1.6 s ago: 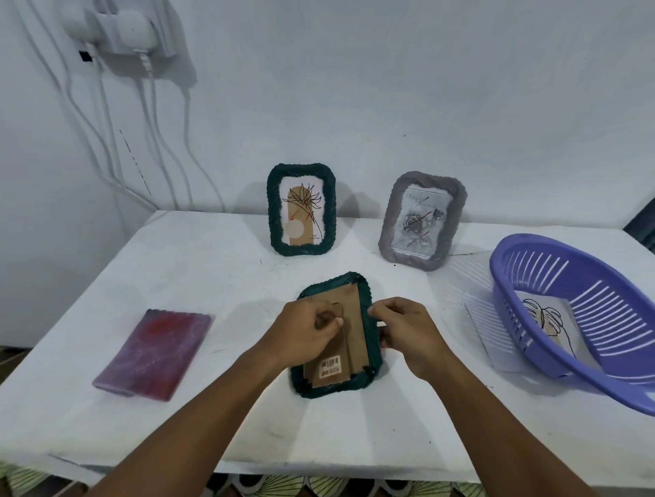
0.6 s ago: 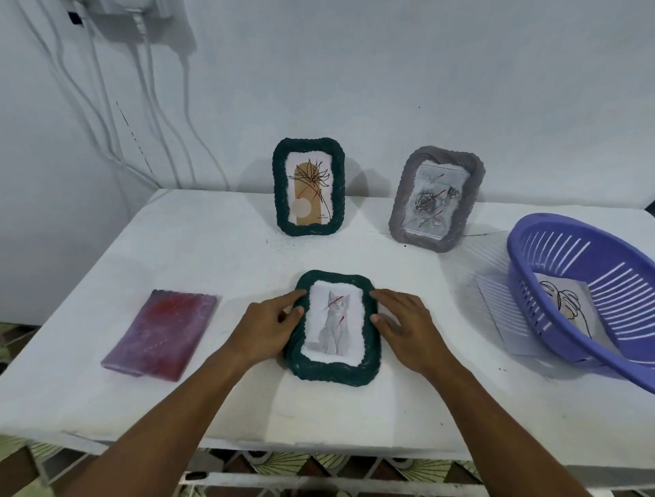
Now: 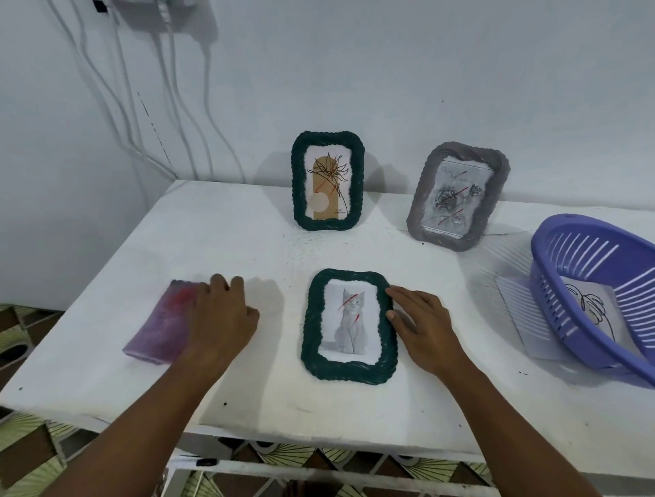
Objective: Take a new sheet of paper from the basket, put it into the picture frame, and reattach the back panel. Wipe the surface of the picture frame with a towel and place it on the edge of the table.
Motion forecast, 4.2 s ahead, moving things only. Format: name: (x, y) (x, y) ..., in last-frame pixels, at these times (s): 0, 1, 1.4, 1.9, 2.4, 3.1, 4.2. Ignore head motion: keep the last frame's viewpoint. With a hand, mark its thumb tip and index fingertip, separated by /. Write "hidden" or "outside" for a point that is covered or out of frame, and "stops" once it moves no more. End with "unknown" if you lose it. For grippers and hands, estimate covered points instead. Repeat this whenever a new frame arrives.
pink-purple towel: (172, 322) (205, 288) (281, 279) (389, 293) (420, 244) (357, 287) (359, 317)
left hand: (242, 309)/(232, 301) (209, 277)/(195, 282) (277, 246)/(271, 240) (365, 268)/(379, 258) (309, 304)/(309, 289) (313, 319)/(317, 295) (314, 317)/(315, 299)
right hand: (391, 312)/(388, 289) (385, 309)/(387, 290) (309, 278)/(297, 262) (411, 273)/(373, 264) (409, 258)/(401, 252) (347, 307)/(348, 298) (369, 359)/(357, 334)

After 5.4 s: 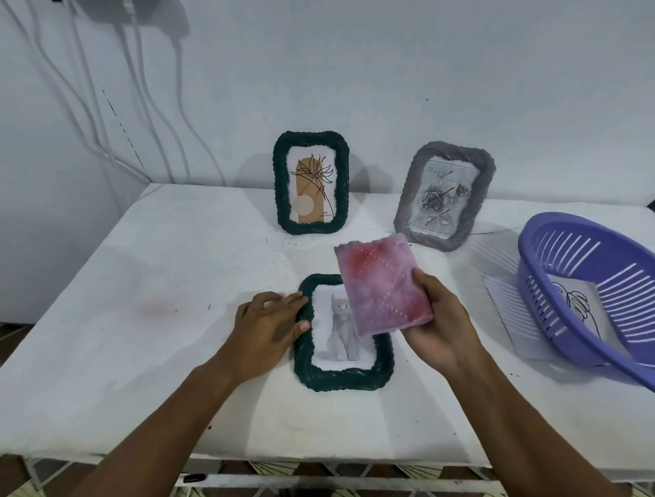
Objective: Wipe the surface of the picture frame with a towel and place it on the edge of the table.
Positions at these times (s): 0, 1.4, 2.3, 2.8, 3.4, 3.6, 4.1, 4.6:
green picture frame with cat picture: (344, 332) (344, 332) (344, 332) (344, 332) (344, 332) (344, 332) (342, 331) (315, 280)
pink-purple towel: (383, 284) (269, 293) (187, 312) (188, 309) (198, 312) (178, 314) (184, 306) (184, 306)
left hand: (309, 320)/(308, 292) (256, 271)/(250, 238) (176, 297)/(158, 266) (162, 301)/(154, 284) (186, 318)/(193, 294) (227, 300)/(233, 283) (311, 307)/(313, 283) (274, 284)/(268, 246)
right hand: (406, 272)/(390, 267) (298, 271)/(291, 255) (218, 297)/(225, 273) (222, 322)/(221, 291) (249, 299)/(251, 270) (303, 279)/(307, 254) (361, 310)/(373, 283) (358, 267)/(345, 251)

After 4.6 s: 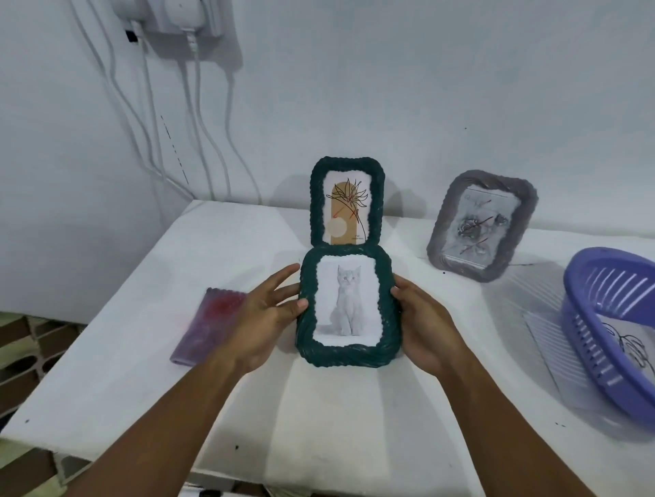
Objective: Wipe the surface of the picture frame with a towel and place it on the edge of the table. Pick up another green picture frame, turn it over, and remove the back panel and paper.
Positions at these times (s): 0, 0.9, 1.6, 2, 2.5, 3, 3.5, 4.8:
green picture frame with cat picture: (348, 304) (225, 191) (235, 209) (238, 213) stops
green picture frame: (347, 206) (347, 206) (347, 206) (347, 206) (347, 206) (347, 206) (346, 207) (324, 284)
paper print with flower and tan arch: (347, 208) (347, 208) (347, 208) (347, 208) (347, 208) (347, 208) (346, 208) (327, 286)
left hand: (306, 304)/(302, 266) (203, 225)/(190, 169) (210, 237)/(194, 187) (211, 238)/(192, 189) (261, 226)/(268, 209) (320, 217)/(325, 203) (327, 211)/(318, 171) (308, 269)/(311, 227)
right hand: (390, 293)/(377, 275) (270, 194)/(275, 165) (273, 209)/(278, 176) (276, 214)/(280, 179) (336, 211)/(330, 205) (389, 223)/(387, 211) (371, 208)/(377, 170) (378, 250)/(375, 240)

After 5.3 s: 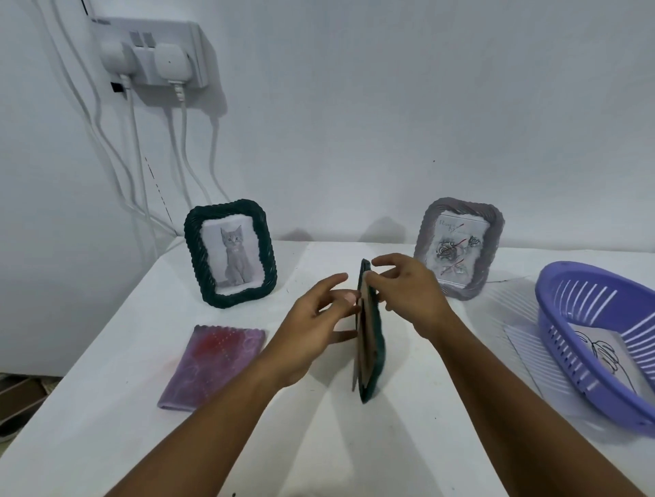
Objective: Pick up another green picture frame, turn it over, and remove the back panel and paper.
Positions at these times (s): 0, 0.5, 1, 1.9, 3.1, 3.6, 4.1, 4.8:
green picture frame: (369, 331) (354, 364) (355, 372) (354, 373) (353, 371) (352, 372) (362, 371) (382, 374)
brown cardboard back panel: (362, 333) (352, 361) (353, 370) (353, 371) (351, 369) (351, 370) (360, 370) (366, 370)
left hand: (352, 296)/(350, 274) (332, 353)/(325, 326) (335, 358)/(331, 327) (333, 349)/(325, 328) (328, 364)/(326, 340) (326, 438)/(325, 406) (338, 433)/(339, 411) (353, 420)/(344, 393)
right hand: (366, 271)/(370, 261) (389, 333)/(384, 323) (378, 341)/(375, 326) (373, 341)/(369, 318) (377, 355)/(372, 330) (388, 433)/(387, 408) (395, 431)/(392, 417) (408, 388)/(401, 371)

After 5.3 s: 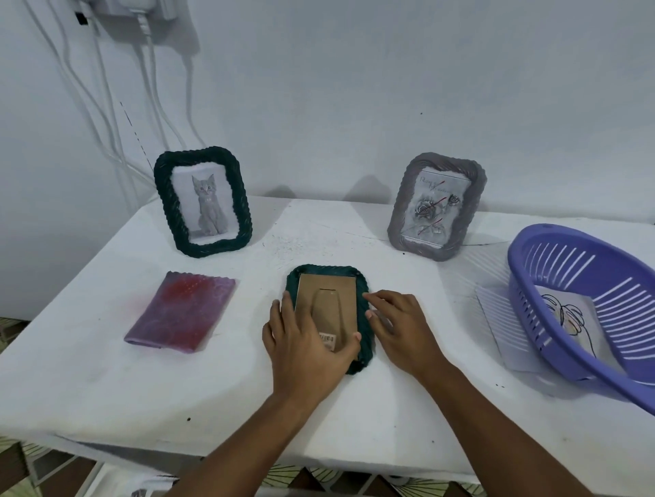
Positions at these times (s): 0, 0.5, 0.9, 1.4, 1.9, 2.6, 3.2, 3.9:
brown cardboard back panel: (326, 312) (327, 315) (329, 307) (295, 280) (254, 305) (263, 305) (257, 313) (257, 313)
left hand: (356, 334)/(307, 291) (343, 331)/(311, 316) (345, 328)/(314, 313) (312, 298)/(278, 282) (272, 319)/(241, 308) (293, 316)/(266, 298) (329, 317)/(309, 311) (328, 317)/(313, 305)

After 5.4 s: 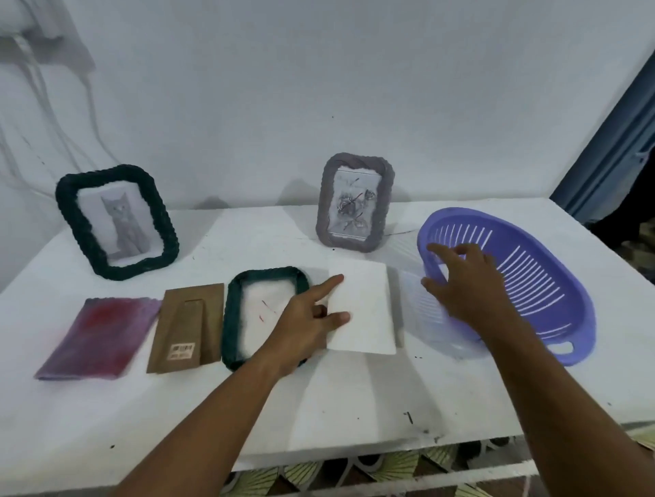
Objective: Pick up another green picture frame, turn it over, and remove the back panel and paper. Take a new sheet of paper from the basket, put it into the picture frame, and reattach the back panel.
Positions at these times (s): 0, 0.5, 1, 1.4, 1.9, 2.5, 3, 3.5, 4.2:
paper print with flower and tan arch: (360, 307) (429, 312) (444, 313) (442, 325) stops
paper print with leaf drawing: hidden hidden hidden hidden (473, 291) (474, 297) (479, 271) (457, 269) (371, 257)
left hand: (350, 315)/(343, 277) (423, 314)/(400, 282) (442, 322)/(422, 284) (401, 297)/(402, 275) (450, 281)/(439, 260) (450, 280)/(438, 257) (449, 255)/(449, 242) (453, 260)/(454, 253) (331, 259)/(341, 233)
right hand: (422, 277)/(432, 245) (442, 264)/(446, 238) (434, 274)/(437, 249) (436, 266)/(438, 253) (464, 307)/(493, 293) (493, 300)/(508, 287) (489, 251)/(494, 259) (476, 261)/(462, 254) (393, 253)/(389, 227)

